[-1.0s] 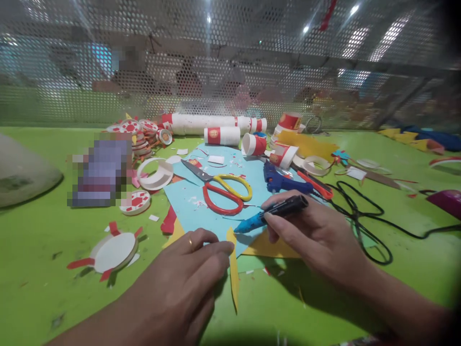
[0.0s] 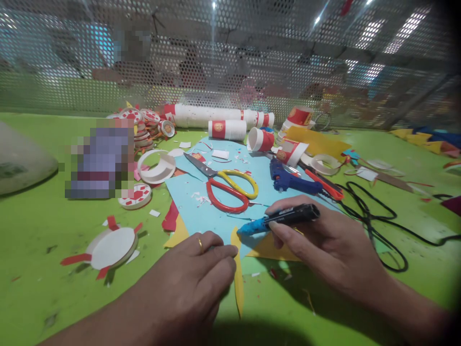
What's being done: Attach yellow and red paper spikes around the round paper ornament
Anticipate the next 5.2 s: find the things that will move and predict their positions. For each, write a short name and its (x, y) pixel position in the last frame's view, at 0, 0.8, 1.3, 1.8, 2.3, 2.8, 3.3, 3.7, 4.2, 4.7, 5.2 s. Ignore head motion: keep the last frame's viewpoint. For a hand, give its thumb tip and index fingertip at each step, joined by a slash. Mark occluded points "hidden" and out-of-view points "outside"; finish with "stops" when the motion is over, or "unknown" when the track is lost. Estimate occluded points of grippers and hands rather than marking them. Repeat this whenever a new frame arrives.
blue and black marker: (278, 220) (276, 221) (275, 226) (274, 236) (313, 224) (288, 219) (278, 222) (274, 223) (271, 220) stops
left hand: (216, 271)/(232, 286) (216, 273)/(230, 291) (218, 274)/(231, 293) (218, 274)/(232, 293) (220, 276)/(231, 292) stops
right hand: (275, 227)/(275, 235) (274, 229)/(271, 230) (272, 236)/(267, 227) (271, 251)/(262, 247) (301, 234)/(292, 224) (284, 222)/(287, 237) (275, 226)/(272, 227) (271, 227)/(268, 228) (267, 226)/(272, 241) (268, 226)/(267, 232) (264, 224)/(272, 241)

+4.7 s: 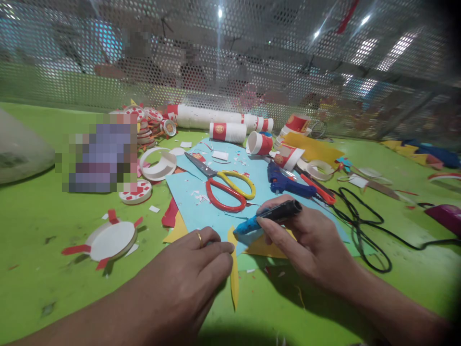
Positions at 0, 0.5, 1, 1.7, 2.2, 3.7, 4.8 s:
blue and black marker: (267, 218) (267, 217) (288, 216) (269, 219) (266, 218) (261, 218) (295, 211)
right hand: (265, 223)/(264, 228) (261, 220)/(268, 236) (284, 210)/(284, 216) (266, 220)/(267, 228) (263, 222)/(262, 223) (255, 223)/(256, 224) (285, 208)/(284, 215)

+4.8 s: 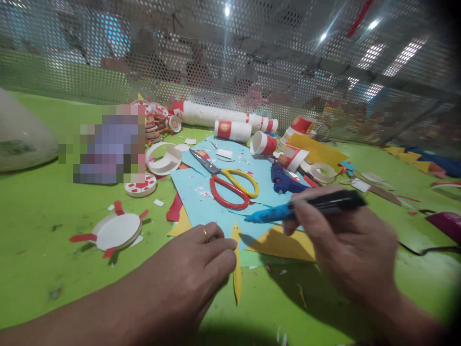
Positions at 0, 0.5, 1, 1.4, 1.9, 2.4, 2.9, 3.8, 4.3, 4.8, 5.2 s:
blue and black marker: (303, 209) (288, 216) (274, 218) (271, 218) (268, 221) (268, 219) (334, 216) (330, 175) (300, 100) (279, 119) (276, 122)
left hand: (224, 266)/(234, 276) (224, 267)/(235, 279) (223, 268)/(233, 278) (223, 267)/(232, 274) (221, 269)/(229, 278) (223, 266)/(227, 277) (224, 270)/(232, 285) (220, 264)/(227, 272) (222, 264)/(208, 276) unknown
right hand: (292, 206)/(291, 212) (282, 214)/(282, 219) (271, 221)/(269, 219) (266, 220)/(265, 219) (258, 227)/(260, 223) (258, 222)/(260, 220) (327, 207)/(325, 217) (350, 159)/(336, 173) (294, 96)/(296, 97) (281, 106)/(284, 106) (316, 183)/(317, 208)

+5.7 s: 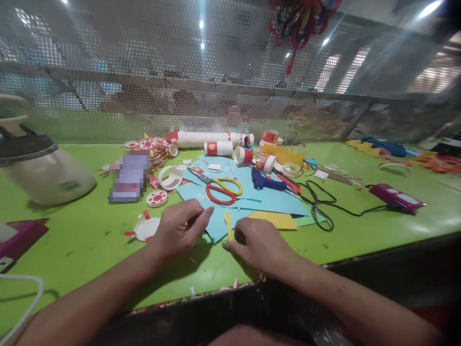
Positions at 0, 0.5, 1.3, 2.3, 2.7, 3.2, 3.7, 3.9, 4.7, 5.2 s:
pointed yellow paper strip: (230, 231) (225, 232) (216, 230) (219, 217) (228, 217) (222, 208) (218, 202) (218, 204) (210, 201) (210, 200)
left hand: (210, 213)/(202, 228) (218, 233)/(212, 241) (224, 223)/(215, 236) (227, 216)/(224, 226) (233, 219)/(229, 227) (227, 203)/(221, 212) (219, 199)/(216, 208) (219, 200)/(217, 210) (210, 193)/(211, 198) (210, 194)/(211, 199)
right hand: (227, 241)/(240, 241) (235, 237)/(238, 242) (241, 223)/(251, 232) (220, 206)/(225, 214) (224, 208)/(231, 215) (234, 200)/(235, 208) (215, 219)/(223, 231) (215, 221)/(225, 234) (221, 234)/(230, 250) (242, 191)/(238, 196)

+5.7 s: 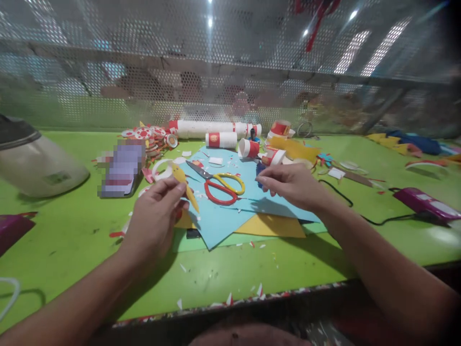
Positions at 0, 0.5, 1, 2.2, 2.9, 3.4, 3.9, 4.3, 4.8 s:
pointed yellow paper strip: (187, 188) (186, 189) (206, 209) (215, 223) (228, 249) (229, 255) (229, 294) (224, 289) (220, 270)
left hand: (192, 188)/(188, 188) (191, 183)/(187, 187) (211, 201)/(208, 207) (222, 216)/(217, 223) (235, 244)/(231, 247) (232, 254)/(235, 260) (221, 308)/(235, 307) (219, 300)/(230, 301) (227, 270)/(226, 271)
right hand: (260, 181)/(259, 187) (258, 181)/(256, 187) (236, 216)/(244, 228) (236, 217)/(245, 230) (237, 216)/(244, 229) (236, 212)/(237, 221) (165, 209)/(170, 208) (173, 209)/(170, 213) (194, 198)/(198, 196)

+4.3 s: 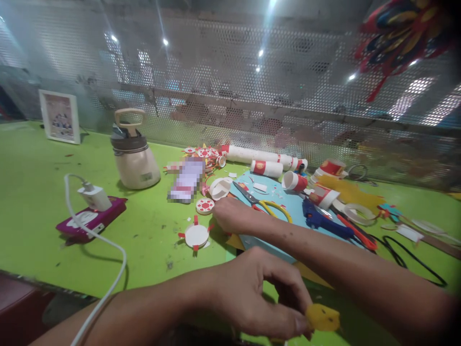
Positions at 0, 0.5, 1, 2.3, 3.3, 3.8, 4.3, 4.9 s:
pointed yellow paper strip: (314, 323) (301, 301) (281, 256) (274, 247) (279, 265) (275, 260) (274, 262) (272, 264)
small red paper strip: hidden (259, 211) (285, 232) (290, 293) stops
wide red paper scrap: hidden hidden hidden hidden hidden hidden (232, 174) (257, 171)
left hand: (312, 332)/(321, 339) (313, 303)/(306, 305) (289, 246)/(281, 251) (278, 237)/(274, 242) (290, 259)/(281, 264) (283, 259)/(273, 261) unknown
right hand: (225, 222)/(221, 225) (262, 219)/(261, 217) (299, 239)/(293, 236) (294, 261)/(297, 264) (281, 208)/(284, 218) (237, 174)/(237, 170) (230, 173)/(230, 170) (259, 171)/(254, 171)

